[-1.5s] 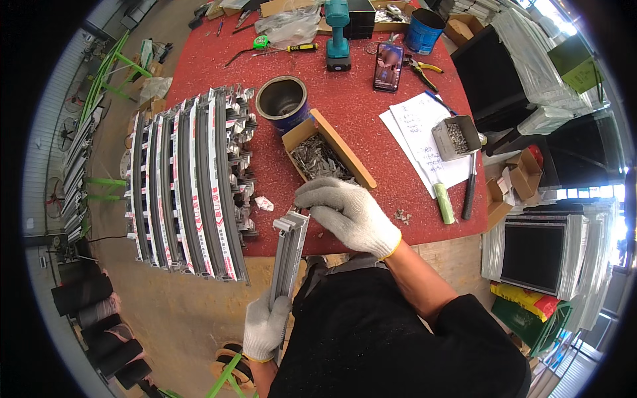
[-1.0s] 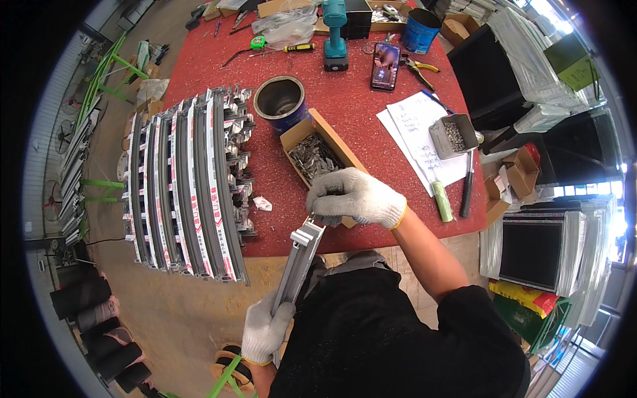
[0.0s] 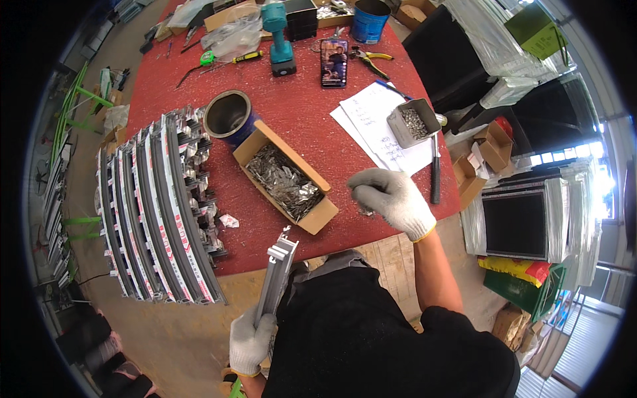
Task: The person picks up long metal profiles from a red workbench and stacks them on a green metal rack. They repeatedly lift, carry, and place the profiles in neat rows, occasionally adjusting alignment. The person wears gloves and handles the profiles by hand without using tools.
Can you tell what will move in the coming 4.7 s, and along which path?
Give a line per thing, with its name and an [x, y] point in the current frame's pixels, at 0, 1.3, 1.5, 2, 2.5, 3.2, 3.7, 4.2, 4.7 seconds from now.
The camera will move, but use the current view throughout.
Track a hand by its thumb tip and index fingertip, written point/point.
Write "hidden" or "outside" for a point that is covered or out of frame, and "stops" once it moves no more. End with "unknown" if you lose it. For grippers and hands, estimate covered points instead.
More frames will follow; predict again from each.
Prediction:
short aluminium profile with end fittings: [269, 298] [287, 286] [286, 286] [284, 287] [282, 288] [283, 289] [284, 290] stops
left hand: [270, 318]/[267, 313] [287, 302]/[282, 309] [286, 302]/[281, 308] [283, 305]/[281, 308] [281, 305]/[281, 308] [282, 308]/[282, 311] [283, 308]/[283, 315] [287, 313]/[283, 311] [287, 314]/[284, 311]
right hand: [363, 194]/[356, 190] [370, 208]/[367, 205] [367, 206]/[362, 201] [353, 213]/[345, 208] [347, 218]/[340, 215] [334, 214]/[328, 212] [333, 212]/[325, 210] [328, 207]/[320, 203] [317, 218]/[308, 215]

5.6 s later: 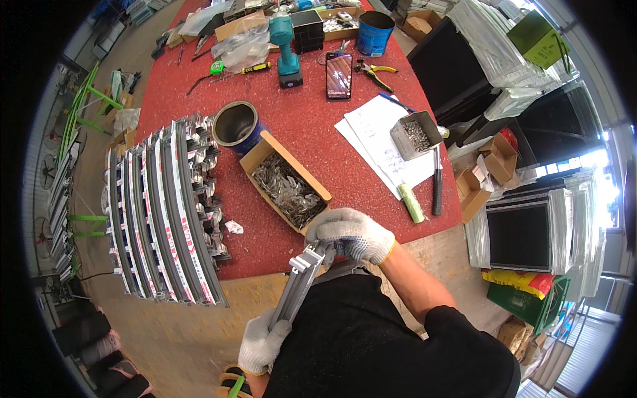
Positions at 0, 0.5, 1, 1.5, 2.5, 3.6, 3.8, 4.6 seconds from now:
short aluminium profile with end fittings: [289, 301] [288, 298] [273, 289] [273, 285] [209, 259] [160, 206] [158, 225] [158, 225]
left hand: [289, 323]/[284, 318] [286, 321]/[283, 319] [269, 307]/[278, 311] [270, 308]/[268, 304] [213, 278]/[198, 272] [156, 225]/[141, 216] [187, 266]/[197, 261] [384, 263]/[387, 259]
right hand: [320, 232]/[307, 238] [319, 219]/[297, 235] [283, 293]/[275, 287] [268, 272]/[275, 278] [286, 250]/[282, 247] [363, 257]/[363, 247] [387, 239]/[386, 227] [374, 268]/[371, 258]

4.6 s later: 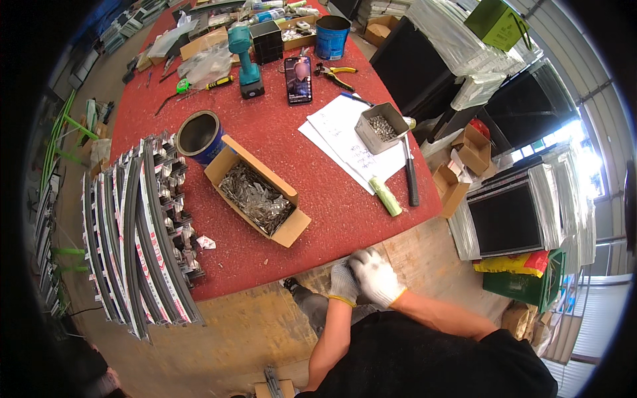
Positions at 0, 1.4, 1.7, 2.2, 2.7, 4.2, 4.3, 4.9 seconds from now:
open cardboard box of metal parts: [256, 193] [256, 193] [258, 194] [261, 189] [218, 118] [185, 87] stops
blue can with thick metal rim: [201, 137] [201, 137] [201, 137] [203, 129] [154, 103] [149, 106] stops
left hand: [369, 266]/[371, 263] [197, 143]/[179, 133] [212, 194]/[194, 189] [216, 150]/[205, 152] [159, 111]/[151, 114] [153, 117]/[143, 106] [152, 119]/[140, 106] [126, 269]/[103, 263]
right hand: [358, 272]/[353, 262] [303, 232]/[324, 212] [295, 210]/[304, 208] [303, 211]/[302, 206] [248, 149]/[248, 145] [251, 182]/[258, 171] [250, 181]/[257, 170] [272, 167]/[272, 160]

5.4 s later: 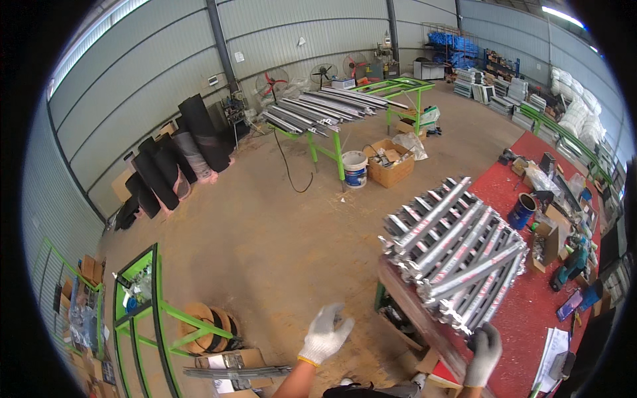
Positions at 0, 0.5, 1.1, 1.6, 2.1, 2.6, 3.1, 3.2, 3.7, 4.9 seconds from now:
left hand: [351, 320]/[340, 307] [275, 295]/[271, 287] [236, 213]/[236, 214] [263, 150]/[266, 156] [284, 135]/[287, 140] [283, 136]/[286, 140] [279, 138]/[280, 142] [279, 134]/[278, 139] [283, 132]/[273, 136] [282, 129]/[284, 131]
right hand: [482, 334]/[482, 326] [306, 270]/[308, 269] [278, 186]/[281, 187] [286, 150]/[292, 144] [292, 144]/[296, 140] [286, 140]/[294, 135] [283, 142]/[292, 137] [285, 142]/[292, 137] [290, 141]/[293, 139] [288, 139]/[292, 132]

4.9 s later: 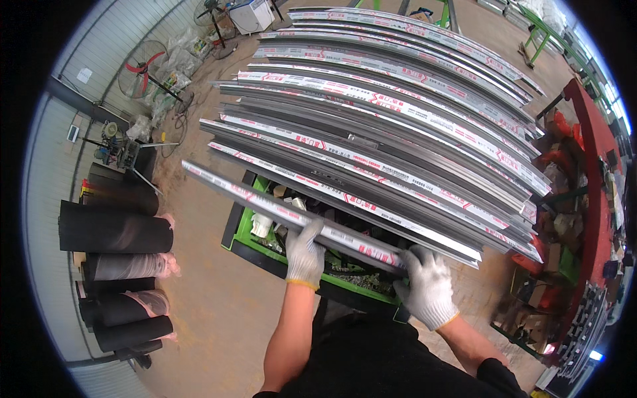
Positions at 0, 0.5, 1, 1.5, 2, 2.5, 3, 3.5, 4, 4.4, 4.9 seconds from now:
bundle of long aluminium profiles: [304, 222] [298, 229] [291, 233] [286, 232] [283, 236] [285, 244] [294, 246] [285, 252] [289, 244] stops
long aluminium profile: [343, 197] [339, 195] [330, 197] [313, 231] [318, 230] hidden hidden hidden hidden hidden hidden
long aluminium profile: hidden hidden [332, 182] [335, 183] [328, 188] [319, 229] [322, 238] [315, 249] [313, 241] hidden hidden
long aluminium profile: hidden hidden hidden [310, 161] [310, 161] [310, 161] [312, 186] [290, 206] [290, 220] [291, 220] [302, 227]
long aluminium profile: hidden hidden hidden hidden hidden hidden hidden [340, 194] [340, 194] [340, 194] [343, 208]
left hand: [317, 220]/[310, 210] [320, 234]/[321, 229] [323, 239]/[322, 230] [313, 231]/[317, 227] [316, 230]/[319, 230] [304, 236]/[317, 224] [303, 241]/[314, 227] [292, 249]/[306, 232] [297, 243]/[307, 231] [289, 239]/[287, 231] [286, 241]/[279, 232]
right hand: [406, 277]/[405, 254] [396, 254]/[395, 239] [352, 222]/[354, 202] [359, 221]/[354, 203] [360, 209]/[357, 191] [339, 239]/[342, 236] [349, 203]/[347, 187] [345, 226]/[332, 201] [350, 242]/[342, 227] [343, 249]/[341, 228] [370, 228]/[371, 216]

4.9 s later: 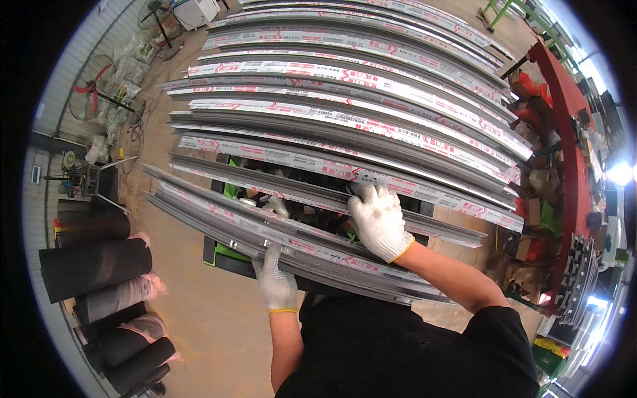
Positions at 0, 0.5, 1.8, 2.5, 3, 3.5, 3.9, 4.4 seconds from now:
bundle of long aluminium profiles: [279, 246] [284, 246] [286, 255] [292, 251] [292, 251] [288, 249] stops
long aluminium profile: hidden hidden [343, 158] [334, 165] [330, 166] [300, 224] stops
left hand: [271, 244]/[261, 235] [268, 245]/[263, 234] [265, 240]/[262, 232] [272, 239]/[261, 231] [273, 239]/[261, 231] [265, 239]/[260, 232] [248, 245]/[265, 227] [270, 219]/[211, 217]
right hand: [356, 215]/[356, 201] [353, 210]/[354, 193] [303, 255]/[300, 232] [345, 178]/[341, 166] [343, 179]/[344, 167] [311, 255]/[304, 222] [301, 260]/[308, 216] [300, 260]/[308, 216]

